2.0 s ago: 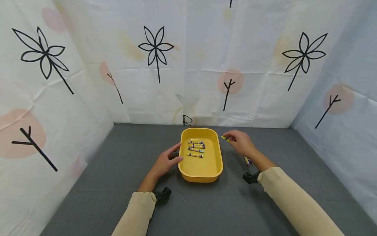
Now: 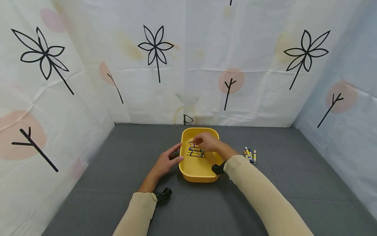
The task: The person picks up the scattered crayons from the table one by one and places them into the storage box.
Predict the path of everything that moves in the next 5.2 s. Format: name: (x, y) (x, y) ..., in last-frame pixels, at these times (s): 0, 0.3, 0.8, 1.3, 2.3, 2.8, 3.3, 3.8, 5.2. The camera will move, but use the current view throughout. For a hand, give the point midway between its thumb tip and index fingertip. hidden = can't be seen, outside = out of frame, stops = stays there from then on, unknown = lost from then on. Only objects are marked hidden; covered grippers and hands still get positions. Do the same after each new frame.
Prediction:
white crayon: (248, 152) (248, 152) hidden hidden (246, 152) (245, 147) (236, 137) (218, 133) (196, 143)
right hand: (195, 145) (201, 140) (221, 136) (236, 144) (248, 154) (248, 149) (237, 138) (219, 134) (198, 142)

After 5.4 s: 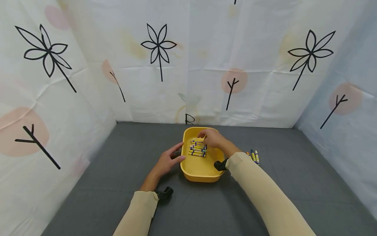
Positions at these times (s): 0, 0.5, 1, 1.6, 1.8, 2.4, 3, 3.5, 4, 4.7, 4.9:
orange crayon: (249, 155) (249, 155) (249, 155) (249, 155) (249, 155) (250, 157) (246, 157) (238, 148) (229, 139) (208, 135) (202, 139)
right hand: (200, 140) (210, 132) (228, 134) (243, 146) (245, 150) (247, 157) (244, 157) (237, 147) (227, 140) (205, 136) (200, 141)

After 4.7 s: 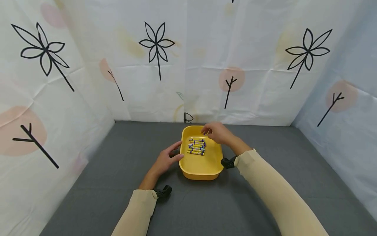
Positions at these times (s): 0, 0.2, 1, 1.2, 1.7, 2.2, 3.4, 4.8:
orange crayon: (206, 134) (200, 138) (195, 152) (196, 160) stops
cream crayon: (257, 156) (257, 156) (257, 156) (257, 156) (257, 156) hidden (257, 154) (244, 143)
right hand: (204, 135) (198, 139) (192, 149) (193, 146) (207, 136) (230, 140) (255, 155) (245, 143)

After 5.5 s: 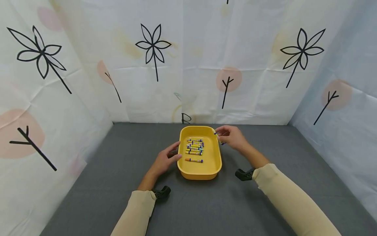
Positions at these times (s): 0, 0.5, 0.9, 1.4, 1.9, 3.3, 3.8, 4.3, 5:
cream crayon: (218, 136) (203, 140) (194, 146) (193, 151) (193, 156) stops
blue-gray crayon: (253, 160) (253, 160) (253, 160) (253, 160) (253, 160) (253, 160) (253, 160) (254, 160) (243, 149)
right hand: (216, 136) (202, 140) (193, 147) (192, 149) (202, 140) (243, 149) (249, 154) (251, 157) (242, 147)

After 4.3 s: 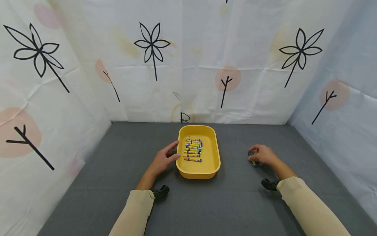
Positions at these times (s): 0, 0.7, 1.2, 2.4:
blue-gray crayon: (253, 159) (242, 148) (226, 135) (193, 141)
right hand: (249, 157) (240, 147) (224, 134) (192, 142)

